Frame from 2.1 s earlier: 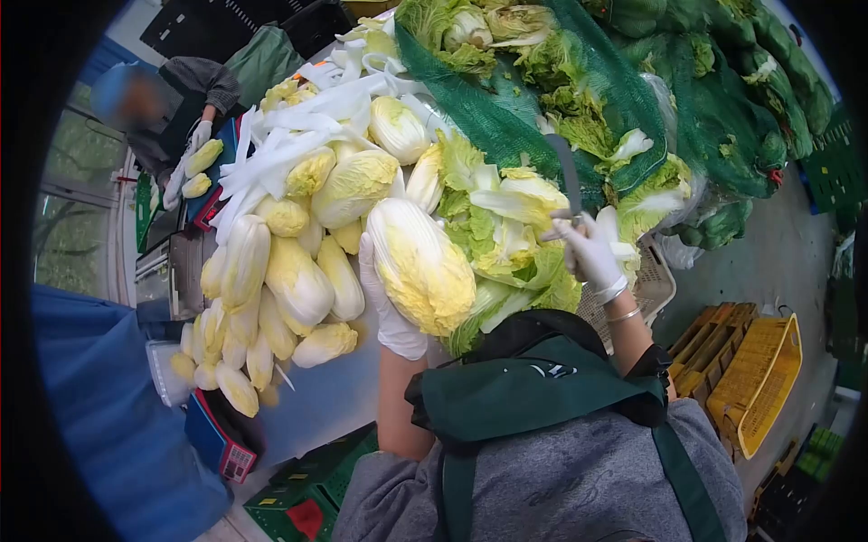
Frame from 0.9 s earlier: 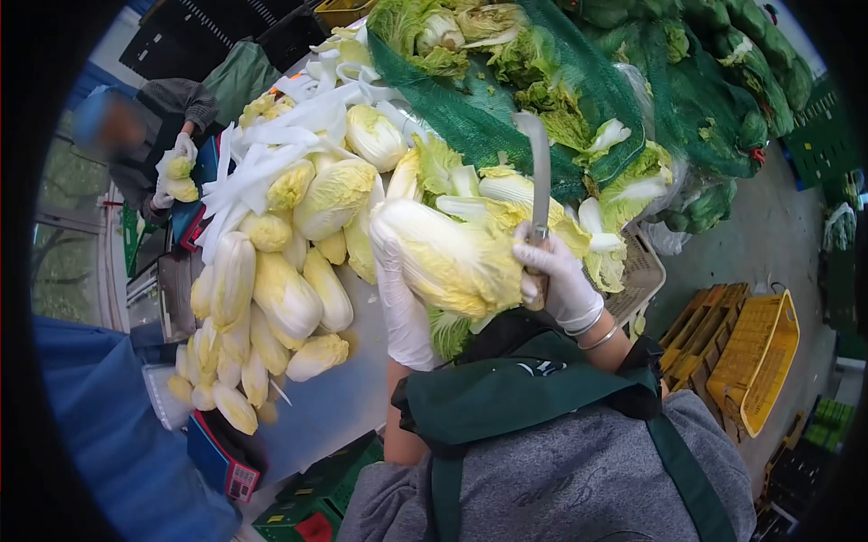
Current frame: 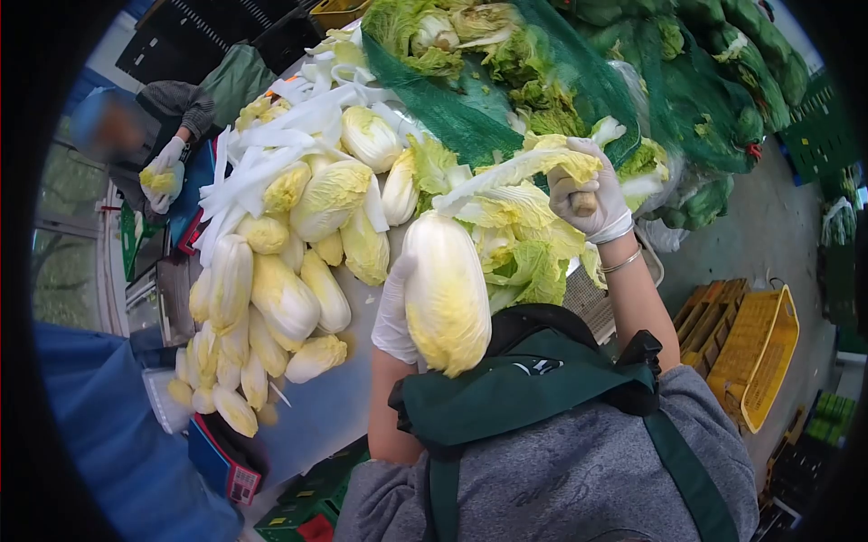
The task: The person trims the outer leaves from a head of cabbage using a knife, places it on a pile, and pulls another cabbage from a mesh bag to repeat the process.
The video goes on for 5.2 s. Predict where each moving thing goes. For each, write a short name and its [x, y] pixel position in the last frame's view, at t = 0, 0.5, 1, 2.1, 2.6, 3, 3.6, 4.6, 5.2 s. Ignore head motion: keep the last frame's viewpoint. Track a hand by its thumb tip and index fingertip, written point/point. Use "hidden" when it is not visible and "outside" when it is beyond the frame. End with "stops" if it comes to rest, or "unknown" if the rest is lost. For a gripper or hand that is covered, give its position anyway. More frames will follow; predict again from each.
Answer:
curved knife with wooden handle: [580, 190] [536, 173] [472, 241] [478, 210] [462, 221] [491, 215] [503, 219] [466, 260] [581, 189]
pale yellow napa cabbage: [445, 291] [410, 280] [426, 262] [428, 260] [443, 258] [460, 270] [433, 275] [444, 266] [405, 279]
yellow cabbage leaf: [522, 168] [510, 192] [510, 192] [510, 192] [510, 192] [510, 192] hidden hidden hidden
yellow cabbage leaf: hidden hidden hidden hidden [466, 243] [473, 222] [520, 186] stops
left hand: [402, 249]/[440, 233] [347, 257]/[399, 216] unknown
right hand: [572, 136]/[577, 151] [523, 225]/[523, 224] [489, 304]/[484, 245] [495, 277]/[495, 220] [494, 264]/[482, 230] [503, 231]/[500, 215] [500, 267]/[483, 265] [523, 253]/[504, 232] [580, 214]/[581, 206]

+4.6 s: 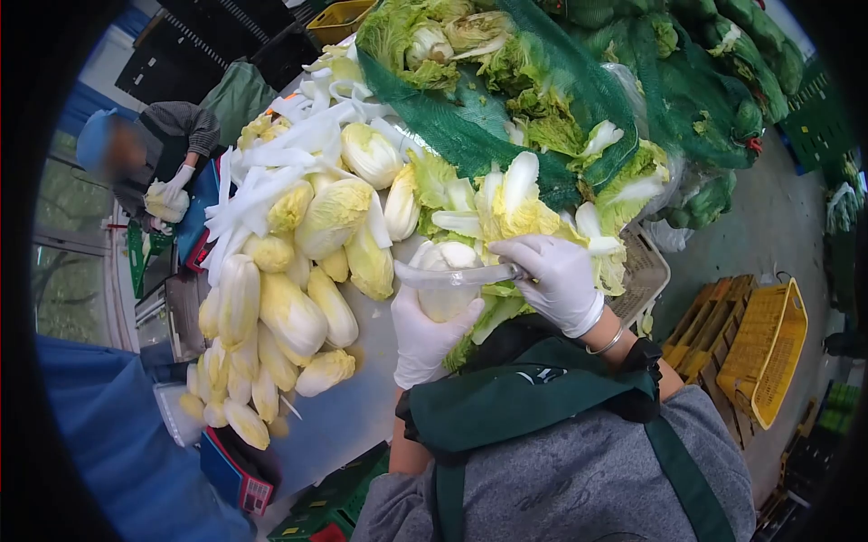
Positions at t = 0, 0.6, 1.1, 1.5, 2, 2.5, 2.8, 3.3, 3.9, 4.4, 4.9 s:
curved knife with wooden handle: [464, 276] [578, 199] [523, 252] [518, 261] [525, 271] [571, 250] [579, 215] [600, 216] [605, 232] [625, 243] [547, 267]
pale yellow napa cabbage: [446, 280] [408, 295] [371, 300] [352, 334] [225, 377] [236, 287] [237, 297] stops
green leafy napa cabbage: hidden hidden hidden hidden hidden [382, 28] [382, 28] [403, 27] [414, 66] [411, 111] [455, 309]
left hand: [480, 303]/[433, 250] [405, 298]/[384, 258] [321, 308]/[352, 255] [282, 347]/[300, 312] [212, 353]/[200, 355] [228, 241]/[220, 231] [396, 55]/[371, 36] [413, 41]/[394, 18] [433, 81]/[397, 64] [378, 124]/[383, 122] [427, 350]/[411, 309]
right hand: [520, 268]/[499, 248] [578, 224]/[579, 215] [536, 279]/[536, 269] [534, 284]/[533, 276] [527, 291]/[527, 280] [564, 273]/[567, 261] [571, 236]/[571, 227] [592, 234]/[594, 231] [597, 248]/[599, 245] [614, 255]/[615, 252] [547, 286]/[550, 279]

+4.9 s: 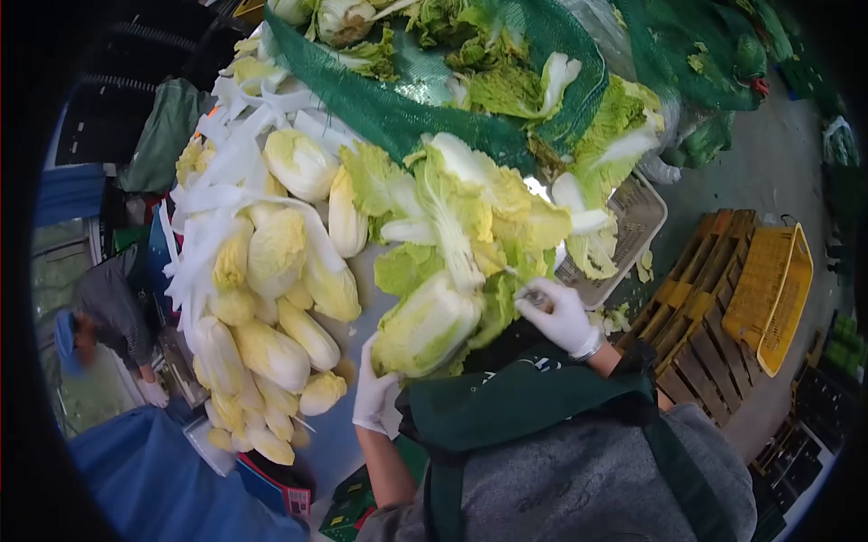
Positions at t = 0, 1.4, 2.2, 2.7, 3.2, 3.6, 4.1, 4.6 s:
curved knife with wooden handle: [518, 282] [492, 317] [480, 293] [589, 275] [647, 268] [466, 242] [501, 244] [479, 249]
green leafy napa cabbage: [426, 325] [441, 320] [406, 307] [379, 337] [385, 337] [432, 344] [452, 328] [442, 324]
bunch of loose green cabbage leaves: hidden [512, 287] [479, 303] [527, 278] [546, 254] stops
left hand: [404, 377]/[381, 334] [467, 338]/[423, 288] [414, 285]/[374, 253] [343, 347]/[312, 312] [371, 360]/[327, 305] [440, 378]/[394, 292] [461, 350]/[402, 277] [452, 339]/[397, 275]
right hand: [519, 306]/[523, 294] [510, 338]/[519, 329] [503, 323]/[509, 314] [595, 289]/[602, 285] [646, 308]/[651, 306] [455, 353]/[466, 293] [461, 338]/[483, 286] [479, 333]/[476, 274]

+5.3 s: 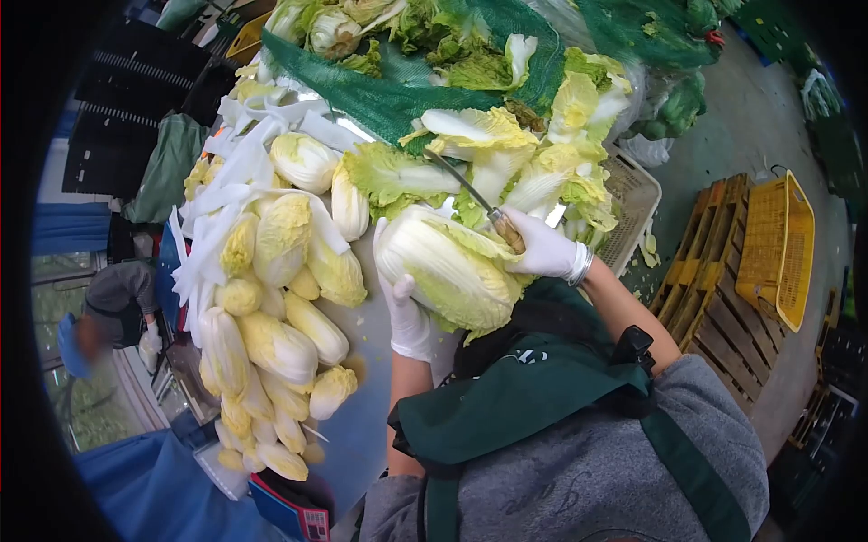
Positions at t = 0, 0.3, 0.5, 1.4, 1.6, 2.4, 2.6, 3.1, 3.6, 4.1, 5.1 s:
curved knife with wooden handle: [473, 194] [472, 222] [469, 226] [569, 213] [528, 202] [539, 245] [546, 193] [549, 202] [492, 201] [591, 202] [513, 187]
green leafy napa cabbage: [446, 270] [442, 276] [438, 272] [424, 284] [472, 262] [480, 279] [484, 278] [459, 273] [448, 263] [434, 267] [456, 272]
left hand: [404, 275]/[392, 232] [375, 272]/[388, 236] [387, 266]/[389, 238] [358, 275]/[398, 238] [402, 258]/[434, 212] [419, 248]/[442, 226] [424, 245]/[452, 224] [395, 237]/[432, 212] [446, 250]/[401, 214] [455, 285]/[380, 229] [499, 304]/[407, 230]
right hand: [504, 266]/[490, 218] [497, 320]/[474, 260] [497, 312]/[491, 260] [562, 256]/[573, 225] [508, 298]/[515, 235] [528, 314]/[529, 236] [542, 275]/[551, 225] [524, 270]/[539, 221] [485, 301]/[494, 254] [569, 267]/[587, 224] [485, 297]/[495, 238]

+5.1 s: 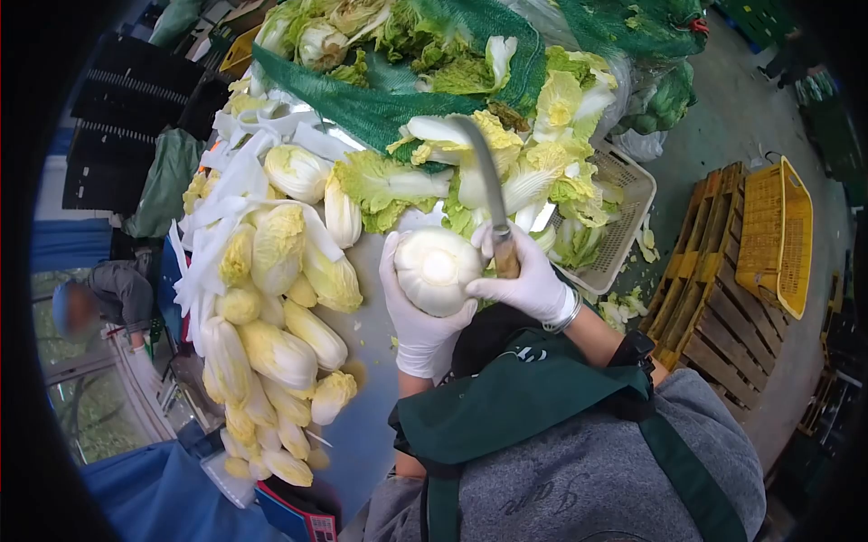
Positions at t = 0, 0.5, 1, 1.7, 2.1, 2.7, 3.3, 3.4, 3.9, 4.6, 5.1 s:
curved knife with wooden handle: [491, 187] [478, 192] [489, 202] [507, 203] [468, 185] [500, 242] [515, 197] [496, 204] [462, 234] [459, 241] [494, 194]
green leafy napa cabbage: [439, 272] [450, 286] [464, 309] [429, 309] [440, 309] [428, 282] [432, 286] [432, 282] [425, 289] [415, 293] [429, 301]
left hand: [482, 301]/[391, 234] [470, 314]/[413, 248] [478, 337]/[423, 274] [367, 345]/[387, 278] [418, 339]/[403, 269] [389, 307]/[385, 256] [379, 301]/[395, 247] [392, 297]/[385, 246] [401, 310]/[362, 248] [357, 307]/[377, 258] [354, 313]/[383, 257]
right hand: [468, 295]/[476, 238] [474, 307]/[481, 250] [486, 322]/[493, 267] [495, 284]/[498, 259] [460, 287]/[469, 247] [492, 316]/[487, 244] [519, 281]/[528, 254] [500, 315]/[508, 263] [489, 329]/[496, 278] [482, 339]/[489, 276] [531, 273]/[523, 248]

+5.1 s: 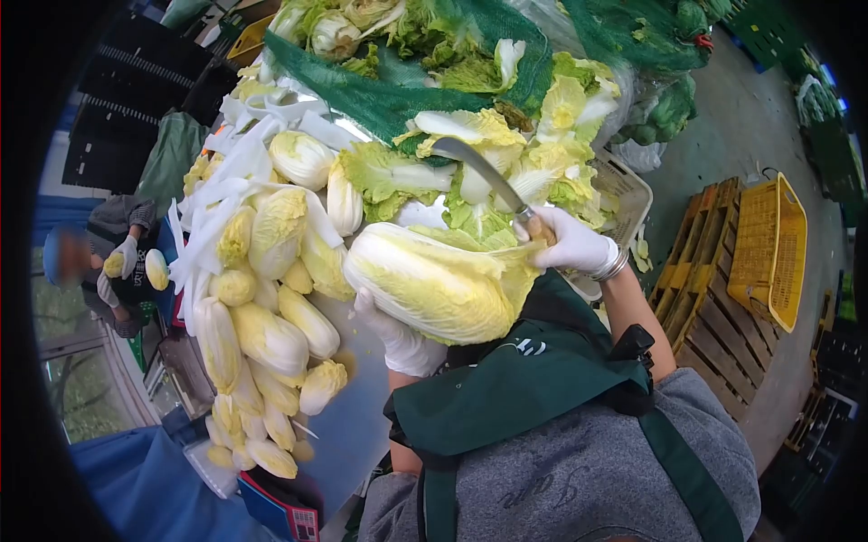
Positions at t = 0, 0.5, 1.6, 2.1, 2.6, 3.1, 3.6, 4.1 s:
curved knife with wooden handle: [499, 184] [484, 223] [516, 194] [600, 196] [489, 192] [494, 194] [505, 193] [490, 236]
green leafy napa cabbage: [431, 283] [439, 281] [455, 266] [422, 270] [416, 266] [414, 263] [432, 281] [431, 268]
left hand: [358, 288]/[387, 238] [382, 283]/[397, 246] [477, 267]/[421, 233] [385, 285]/[396, 244] [368, 281]/[386, 233] [371, 282]/[378, 240] [367, 288]/[394, 234] [375, 259]/[394, 226]
right hand: [531, 263]/[524, 238] [485, 300]/[487, 238] [512, 224]/[517, 194] [585, 219]/[598, 180] [500, 272]/[494, 236] [500, 275]/[507, 241] [503, 284]/[485, 237] [486, 317]/[490, 250]

